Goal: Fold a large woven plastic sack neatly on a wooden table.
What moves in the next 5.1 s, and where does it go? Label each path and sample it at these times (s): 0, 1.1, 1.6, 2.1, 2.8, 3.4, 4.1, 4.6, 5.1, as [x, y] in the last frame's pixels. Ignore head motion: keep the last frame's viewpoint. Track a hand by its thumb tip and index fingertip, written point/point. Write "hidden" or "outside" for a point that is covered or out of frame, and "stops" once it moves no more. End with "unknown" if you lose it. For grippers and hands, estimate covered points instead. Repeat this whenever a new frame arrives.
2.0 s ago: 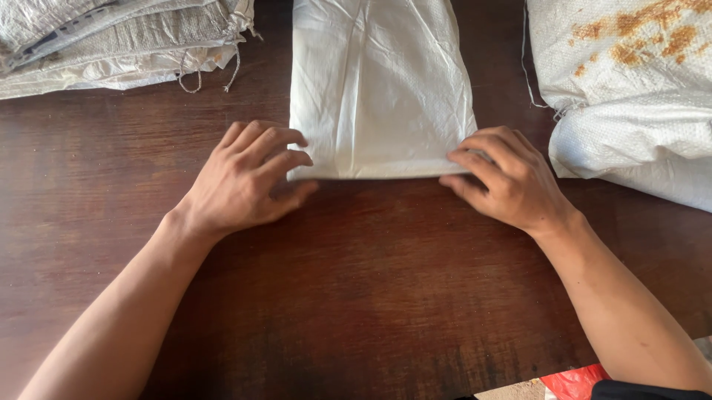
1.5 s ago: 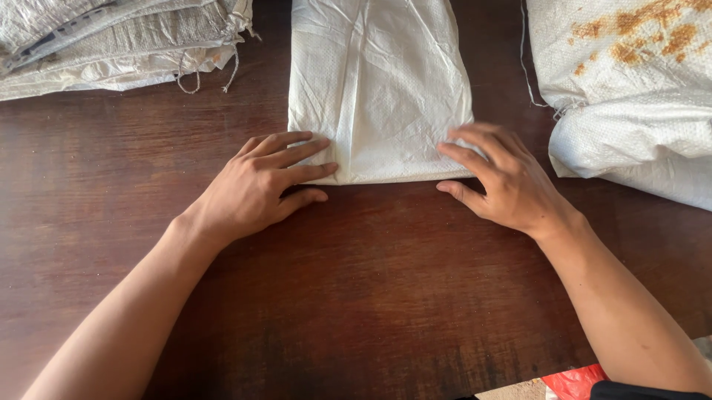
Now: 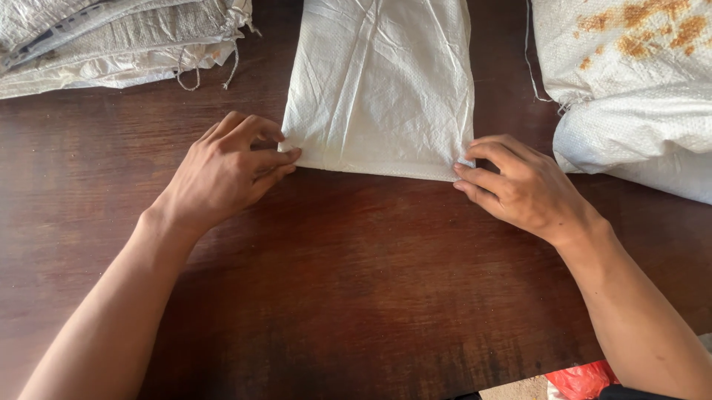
left hand: [292, 177]/[294, 161] [291, 145]/[285, 137] [297, 168]/[298, 141] [281, 146]/[287, 138] [293, 149]/[280, 151] [299, 158]/[313, 144] [316, 173]/[316, 161] [343, 179]/[344, 163] [338, 166]/[339, 160]
right hand: [461, 188]/[461, 173] [470, 161]/[473, 157] [474, 156]/[476, 149] [474, 150]/[473, 149] [469, 177]/[468, 171] [453, 192]/[455, 177] [438, 184]/[438, 169] [426, 185]/[419, 164] [423, 179]/[425, 166]

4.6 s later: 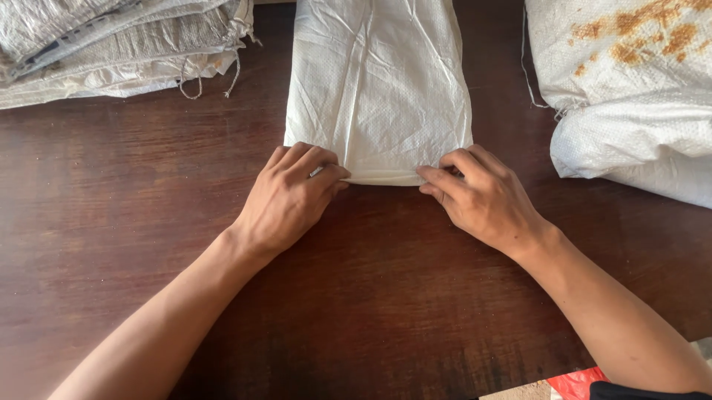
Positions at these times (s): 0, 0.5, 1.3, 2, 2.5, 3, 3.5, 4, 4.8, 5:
left hand: [342, 187]/[343, 172] [338, 175]/[339, 169] [329, 172]/[323, 162] [306, 184]/[317, 164] [299, 180]/[310, 167] [297, 169]/[293, 162] [291, 164]/[285, 163] [293, 158]/[284, 159] [290, 164]/[290, 151] [302, 174]/[297, 152]
right hand: [425, 192]/[418, 172] [422, 187]/[423, 174] [423, 194]/[422, 183] [437, 189]/[426, 173] [439, 181]/[427, 166] [437, 169]/[436, 168] [438, 170]/[440, 167] [436, 165]/[437, 162] [438, 168]/[430, 161] [430, 181]/[431, 165]

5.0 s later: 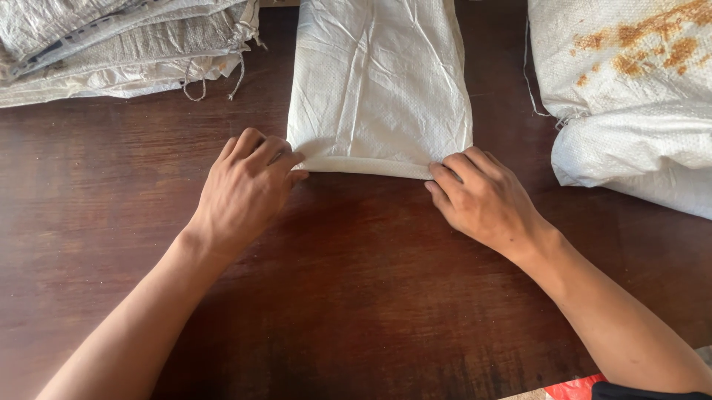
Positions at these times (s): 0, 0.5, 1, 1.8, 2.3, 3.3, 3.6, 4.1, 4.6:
left hand: [305, 177]/[299, 154] [284, 173]/[303, 153] [320, 182]/[348, 150] [328, 163]/[334, 158] [339, 161]/[328, 155] [322, 171]/[324, 153] [299, 174]/[308, 158] [289, 161]/[291, 150] [296, 183]/[291, 157]
right hand: [433, 186]/[434, 170] [435, 177]/[428, 164] [442, 176]/[419, 160] [439, 173]/[411, 165] [430, 173]/[422, 166] [425, 183]/[422, 165] [447, 182]/[435, 169] [445, 175]/[439, 166] [456, 168]/[444, 164]

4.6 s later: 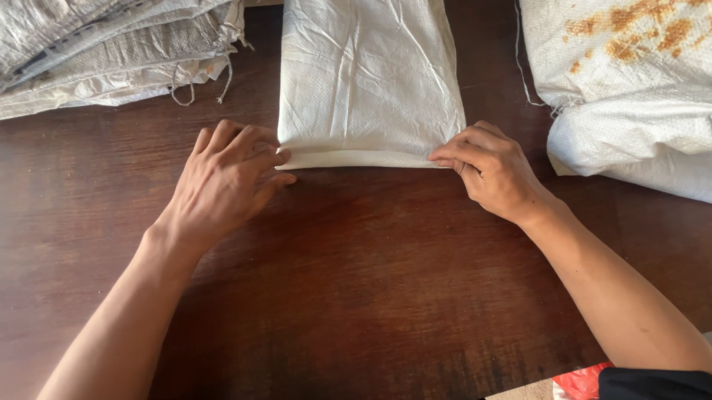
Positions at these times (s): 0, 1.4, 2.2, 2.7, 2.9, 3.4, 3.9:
white woven plastic sack folded lengthwise: [370, 84] [365, 80] [370, 87] [371, 92] [376, 88] [391, 83] [381, 84]
left hand: [288, 180]/[282, 154] [274, 143]/[265, 146] [282, 174]/[276, 162] [301, 194]/[298, 163] [300, 186]/[301, 154] [307, 169]/[313, 158] [321, 189]/[320, 172]
right hand: [447, 159]/[435, 156] [473, 139]/[453, 137] [424, 183]/[429, 166] [420, 193]/[420, 171] [421, 192]/[420, 167] [432, 186]/[438, 176] [440, 184]/[431, 173]

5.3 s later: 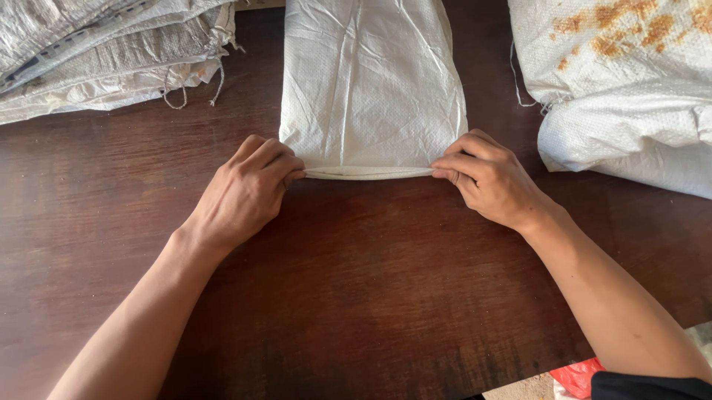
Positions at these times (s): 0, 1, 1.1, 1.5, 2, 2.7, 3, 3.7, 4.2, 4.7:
left hand: [297, 173]/[298, 166] [296, 190]/[291, 167] [292, 182]/[289, 166] [296, 193]/[320, 161] [329, 181]/[335, 169] [340, 193]/[342, 178] [341, 188]/[339, 180] [334, 179]/[332, 171] [311, 183]/[323, 172] [295, 194]/[308, 177]
right hand: [433, 177]/[432, 169] [433, 191]/[433, 176] [433, 186]/[434, 175] [438, 182]/[420, 171] [422, 181]/[406, 165] [404, 195]/[406, 187] [408, 190]/[406, 185] [410, 174]/[411, 171] [410, 180]/[403, 175] [428, 194]/[413, 176]

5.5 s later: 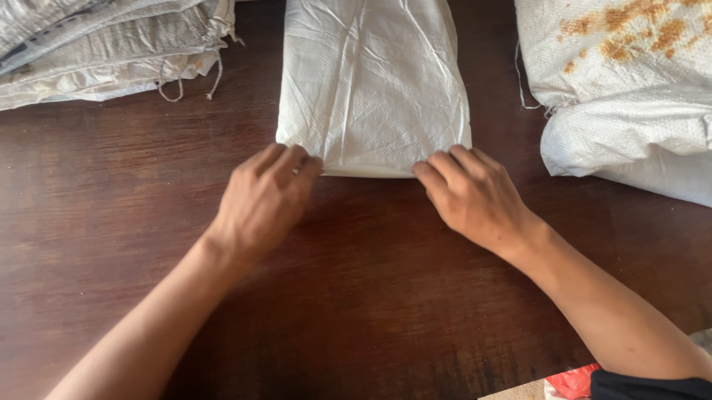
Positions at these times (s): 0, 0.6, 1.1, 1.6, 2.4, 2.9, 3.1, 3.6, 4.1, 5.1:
left hand: [301, 177]/[311, 160] [296, 160]/[301, 155] [294, 157]/[290, 152] [284, 157]/[281, 156] [277, 154]/[278, 151] [283, 149]/[265, 149] [281, 149]/[281, 145] [281, 145]/[279, 144] [275, 138]/[270, 150] [277, 140]/[281, 130]
right hand: [431, 173]/[423, 167] [433, 163]/[438, 163] [451, 172]/[454, 166] [451, 170]/[466, 156] [460, 155]/[454, 158] [454, 155]/[446, 152] [451, 175]/[444, 156] [463, 150]/[455, 149] [458, 148]/[458, 142] [451, 147]/[446, 140]

